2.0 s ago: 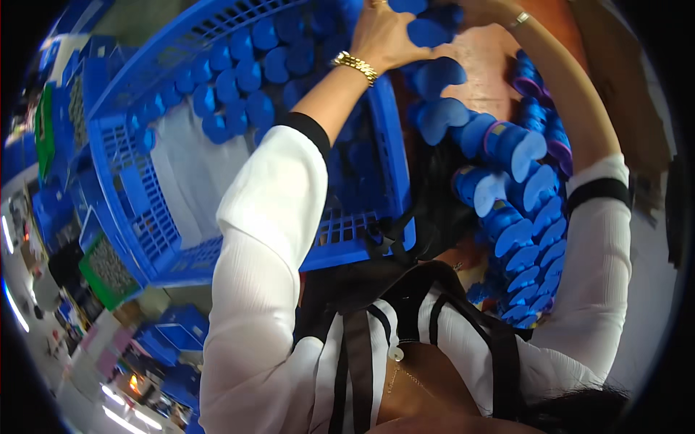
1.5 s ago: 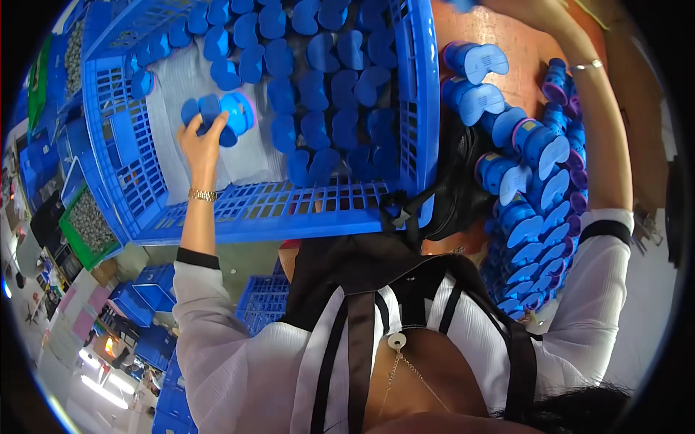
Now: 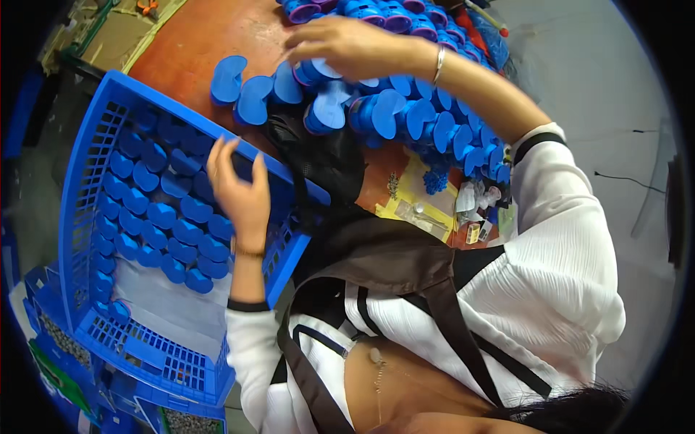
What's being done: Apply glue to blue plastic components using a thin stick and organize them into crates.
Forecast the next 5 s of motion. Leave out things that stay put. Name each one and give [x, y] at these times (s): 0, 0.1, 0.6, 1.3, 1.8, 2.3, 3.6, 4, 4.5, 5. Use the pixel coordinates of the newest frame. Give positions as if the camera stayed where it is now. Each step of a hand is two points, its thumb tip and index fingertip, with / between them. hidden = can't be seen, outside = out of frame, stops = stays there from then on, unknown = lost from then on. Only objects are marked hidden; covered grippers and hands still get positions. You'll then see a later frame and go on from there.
pair of blue plastic components: [241, 91] [241, 91] [236, 90] [236, 102] [189, 333] [204, 320] [221, 316] stops
pair of blue plastic components: [331, 72] [329, 67] [327, 73] [327, 66] [221, 293] [237, 297] [233, 293] stops
pair of blue plastic components: hidden hidden hidden hidden hidden hidden [387, 117] [387, 117] [357, 110] [339, 104]
left hand: [247, 170]/[226, 157] [274, 117]/[254, 102] [255, 112]/[230, 96] [229, 87]/[197, 91] [192, 326]/[184, 340] [208, 312]/[202, 322] [237, 323]/[227, 319] [288, 187]/[274, 172] [370, 123]/[337, 104] [357, 122]/[329, 102]
right hand: [315, 87]/[283, 95] [359, 46]/[323, 54] [370, 65]/[345, 62] [366, 56]/[344, 55] [221, 273]/[213, 283] [240, 280]/[236, 289] [242, 295]/[227, 288] [420, 74]/[397, 64] [420, 77]/[405, 74] [412, 78]/[403, 77]

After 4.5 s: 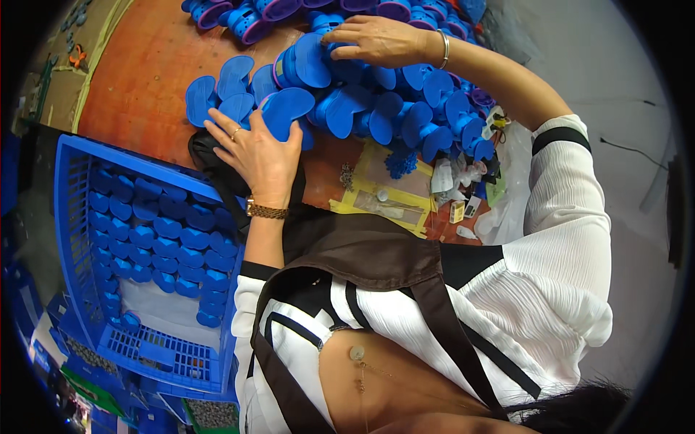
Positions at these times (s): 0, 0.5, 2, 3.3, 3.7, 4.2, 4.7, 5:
pair of blue plastic components: [277, 113] [257, 111] [183, 307] hidden hidden hidden hidden hidden
pair of blue plastic components: [317, 62] [312, 69] [159, 305] hidden hidden hidden hidden hidden
pair of blue plastic components: hidden hidden hidden [355, 114] [360, 106] [365, 102] [359, 104] [354, 101]
left hand: [295, 123]/[255, 111] [281, 125]/[248, 109] [191, 297]/[189, 306] [344, 139]/[316, 113] [350, 115]/[346, 93] [358, 109]/[357, 101] [388, 127]/[355, 112] [382, 124]/[356, 108]
right hand: [359, 51]/[336, 53] [346, 56]/[335, 56] [156, 285]/[157, 297] [418, 55]/[389, 45] [427, 56]/[404, 54] [426, 59]/[411, 50] [417, 60]/[395, 62] [418, 65]/[398, 66]

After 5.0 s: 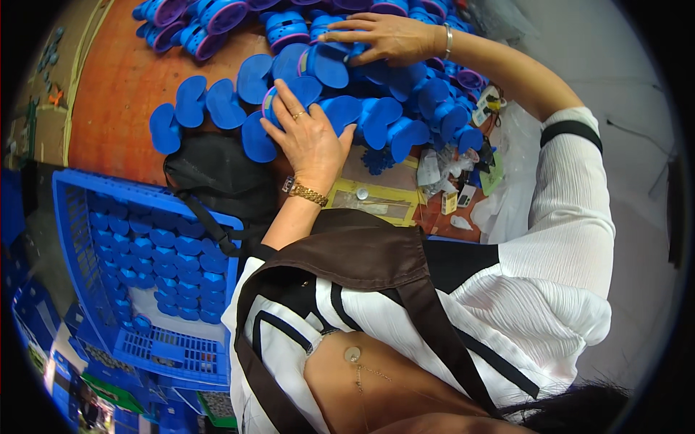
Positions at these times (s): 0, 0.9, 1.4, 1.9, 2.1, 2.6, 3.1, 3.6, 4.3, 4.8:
pair of blue plastic components: [312, 106] [149, 295] [139, 311] [145, 301] stops
pair of blue plastic components: [342, 64] [284, 34] [121, 326] [136, 294] [136, 288] [138, 304] hidden hidden hidden hidden
left hand: [345, 126]/[315, 113] [170, 284]/[157, 288] [143, 296]/[143, 307] [148, 286]/[151, 294] [149, 282]/[150, 291] [151, 288]/[147, 297] [138, 286]/[129, 292] [373, 155]/[358, 122] [402, 150]/[391, 129] [396, 148]/[382, 127]
right hand: [385, 55]/[360, 59] [346, 31]/[306, 27] [118, 309]/[119, 320] [131, 279]/[134, 292] [131, 273]/[136, 286] [133, 296]/[136, 302] [119, 101]/[75, 105] [456, 115]/[441, 97] [436, 104]/[421, 82] [443, 98]/[424, 85]

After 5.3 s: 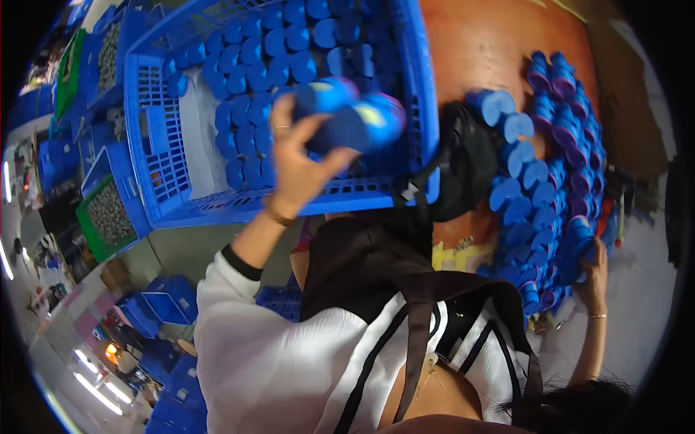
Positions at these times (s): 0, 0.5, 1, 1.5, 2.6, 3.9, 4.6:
pair of blue plastic components: [347, 115] [181, 124] [186, 124] [188, 119] [196, 117] [182, 95] hidden
pair of blue plastic components: [574, 250] [190, 77] [195, 87] [197, 86] [196, 72] hidden hidden
left hand: [349, 152]/[328, 123] [191, 122]/[180, 129] [191, 126]/[181, 133] [196, 120]/[184, 125] [209, 118]/[197, 121] [192, 99]/[176, 104] [491, 114]/[494, 105]
right hand: [578, 274]/[581, 256] [221, 64]/[199, 69] [207, 82]/[192, 84] [211, 71]/[197, 78] [194, 91]/[192, 92] [398, 130]/[392, 117] [534, 178]/[536, 160]

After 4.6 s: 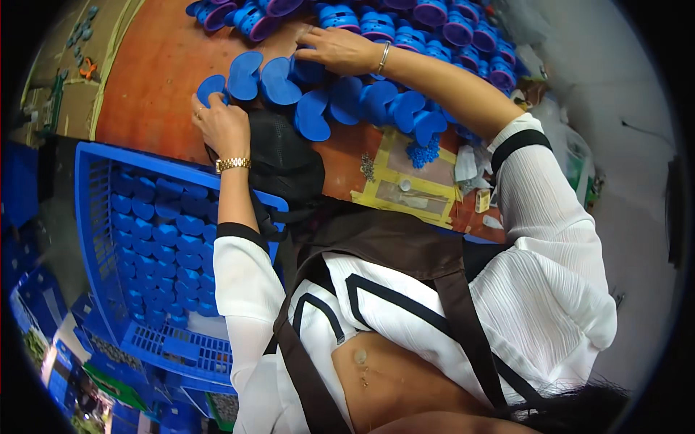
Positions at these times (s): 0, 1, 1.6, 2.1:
pair of blue plastic components: [228, 84] [126, 239] [211, 344] [216, 340]
pair of blue plastic components: [293, 76] [282, 84] [204, 56] [195, 347]
left hand: [228, 105]/[221, 96] [166, 177]/[146, 192] [216, 332]/[218, 340] [227, 324]/[224, 331]
right hand: [323, 60]/[298, 55] [294, 67]/[289, 68] [211, 64]/[189, 79] [191, 321]/[193, 334]

